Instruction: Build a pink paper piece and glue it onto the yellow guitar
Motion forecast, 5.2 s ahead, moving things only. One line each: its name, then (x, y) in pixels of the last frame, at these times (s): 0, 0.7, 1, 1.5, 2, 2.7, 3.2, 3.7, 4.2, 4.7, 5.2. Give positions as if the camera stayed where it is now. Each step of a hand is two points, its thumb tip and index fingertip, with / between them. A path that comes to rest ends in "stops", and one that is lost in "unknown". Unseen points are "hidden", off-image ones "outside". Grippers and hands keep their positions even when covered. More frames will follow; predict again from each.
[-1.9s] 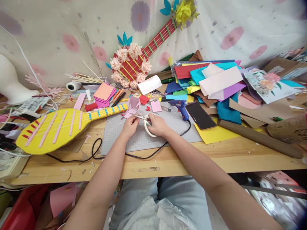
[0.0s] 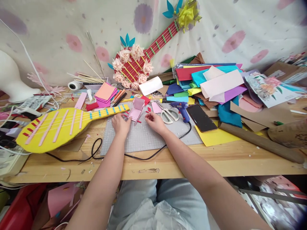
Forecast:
pink paper piece with red pegs: (136, 110) (141, 109) (139, 107) (133, 106) (133, 107) (137, 107) (138, 107) (139, 108) (141, 108) stops
left hand: (131, 118)/(125, 116) (137, 115)/(134, 113) (134, 113)/(132, 112) (131, 113)/(132, 114) (132, 113)/(132, 114) (136, 115)/(134, 115) (137, 114)/(134, 114) (136, 114)/(134, 114) (138, 114)/(136, 113) (140, 115)/(138, 114) (141, 116)/(138, 114)
right hand: (146, 119)/(145, 118) (142, 123)/(141, 123) (142, 121)/(142, 122) (144, 119)/(145, 121) (144, 119)/(145, 121) (145, 120)/(145, 122) (142, 119)/(143, 120) (144, 118)/(144, 122) (143, 118)/(144, 125) stops

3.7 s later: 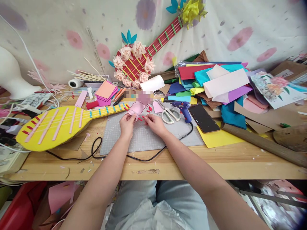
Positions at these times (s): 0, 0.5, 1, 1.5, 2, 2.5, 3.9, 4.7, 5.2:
pink paper piece with red pegs: (139, 107) (142, 107) (143, 108) (143, 108) (143, 109) (144, 109) (146, 109) (141, 108) (141, 109)
right hand: (144, 118)/(144, 122) (143, 118)/(144, 125) (143, 119)/(144, 126) (142, 119)/(142, 126) (143, 116)/(144, 124) (139, 117)/(143, 113) (140, 117)/(145, 112) (142, 119)/(148, 113) (181, 113)/(187, 110)

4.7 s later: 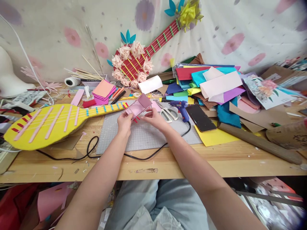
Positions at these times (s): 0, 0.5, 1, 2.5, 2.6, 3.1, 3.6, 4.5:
pink paper piece with red pegs: (139, 107) (139, 108) (144, 111) (140, 116) stops
blue hot glue gun: (181, 107) (181, 106) (187, 94) (142, 106) (142, 106) (142, 104) (141, 103) (141, 106)
left hand: (134, 113)/(132, 111) (134, 114)/(127, 111) (133, 113)/(133, 114) (134, 116)/(133, 117) stops
right hand: (140, 117)/(146, 112) (179, 112)/(185, 109) (180, 98)/(179, 101) (141, 113)/(146, 108) stops

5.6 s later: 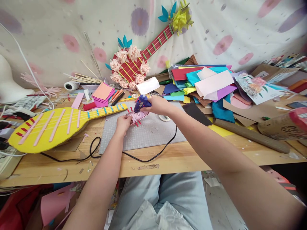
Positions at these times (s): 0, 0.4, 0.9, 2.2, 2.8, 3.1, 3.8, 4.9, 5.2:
pink paper piece with red pegs: (138, 116) (138, 116) (138, 116) (138, 105) (144, 107) (144, 107) (144, 107) (144, 108) (146, 109)
blue hot glue gun: (142, 103) (140, 104) (140, 106) (179, 106) stops
left hand: (132, 117)/(133, 118) (133, 116)/(133, 118) (133, 116)/(133, 118) (135, 115)/(135, 113) (139, 116)/(138, 114) (140, 117)/(139, 114) (140, 117)/(138, 114) stops
right hand: (141, 110)/(145, 106) (139, 110)/(144, 106) (140, 113)/(145, 108) (175, 104)/(178, 102) (148, 117)/(148, 117) (149, 117)/(148, 117) (149, 118)/(147, 119) (145, 120)/(146, 116) (145, 117)/(147, 115)

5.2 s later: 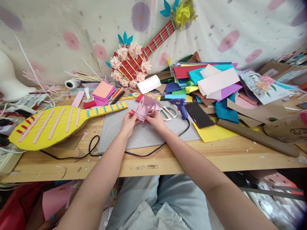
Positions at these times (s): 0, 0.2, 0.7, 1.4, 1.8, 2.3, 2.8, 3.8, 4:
left hand: (139, 115)/(136, 114) (139, 115)/(137, 114) (138, 114)/(136, 116) (138, 116)/(133, 110) (138, 116)/(133, 111) stops

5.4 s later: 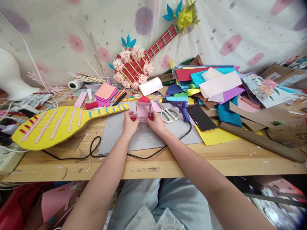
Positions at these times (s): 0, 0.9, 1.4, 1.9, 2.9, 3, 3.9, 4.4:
right hand: (147, 119)/(148, 116) (147, 119)/(148, 116) (146, 118)/(148, 116) (146, 119)/(149, 115) (145, 119)/(147, 115) (145, 119)/(147, 116) (147, 118)/(149, 113) (156, 111)/(155, 114)

